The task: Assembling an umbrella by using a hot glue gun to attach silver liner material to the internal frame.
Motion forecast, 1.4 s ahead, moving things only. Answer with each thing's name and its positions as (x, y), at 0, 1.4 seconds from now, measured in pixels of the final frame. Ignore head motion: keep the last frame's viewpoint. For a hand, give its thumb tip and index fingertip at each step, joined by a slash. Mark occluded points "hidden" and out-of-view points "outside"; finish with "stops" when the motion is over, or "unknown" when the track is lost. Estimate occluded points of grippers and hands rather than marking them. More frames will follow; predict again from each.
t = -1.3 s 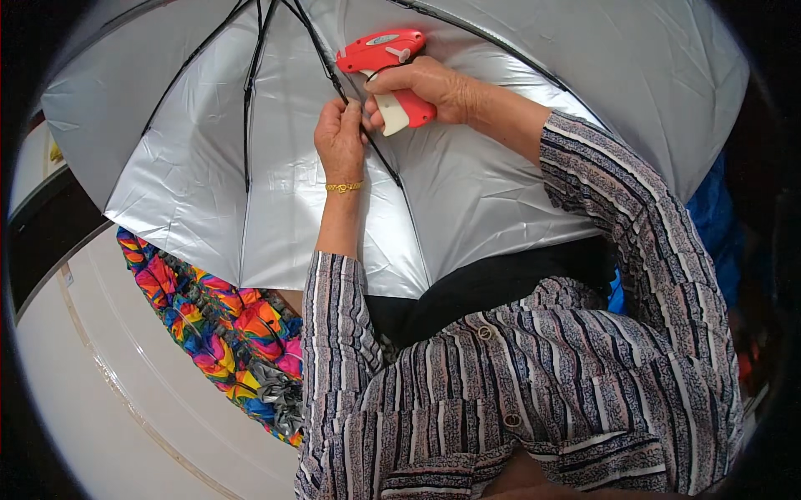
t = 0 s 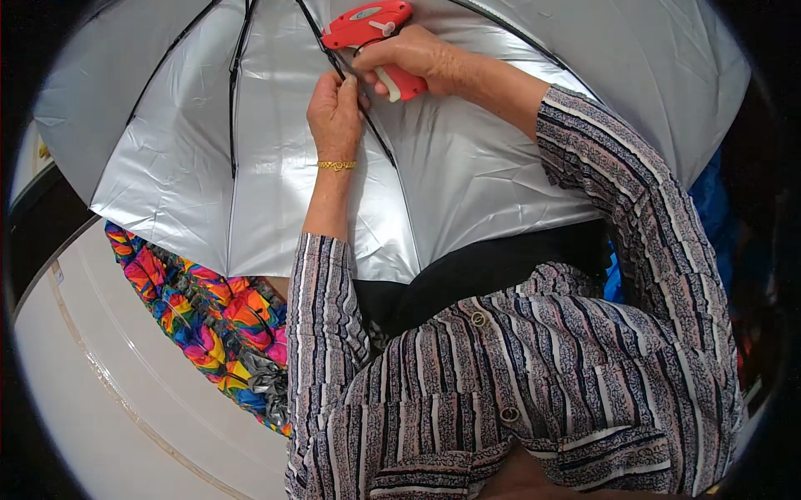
red and white tagging gun: (378, 37) (469, 90)
left hand: (353, 75)/(359, 78) (311, 93)/(314, 93)
right hand: (359, 68)/(369, 72) (451, 114)/(443, 109)

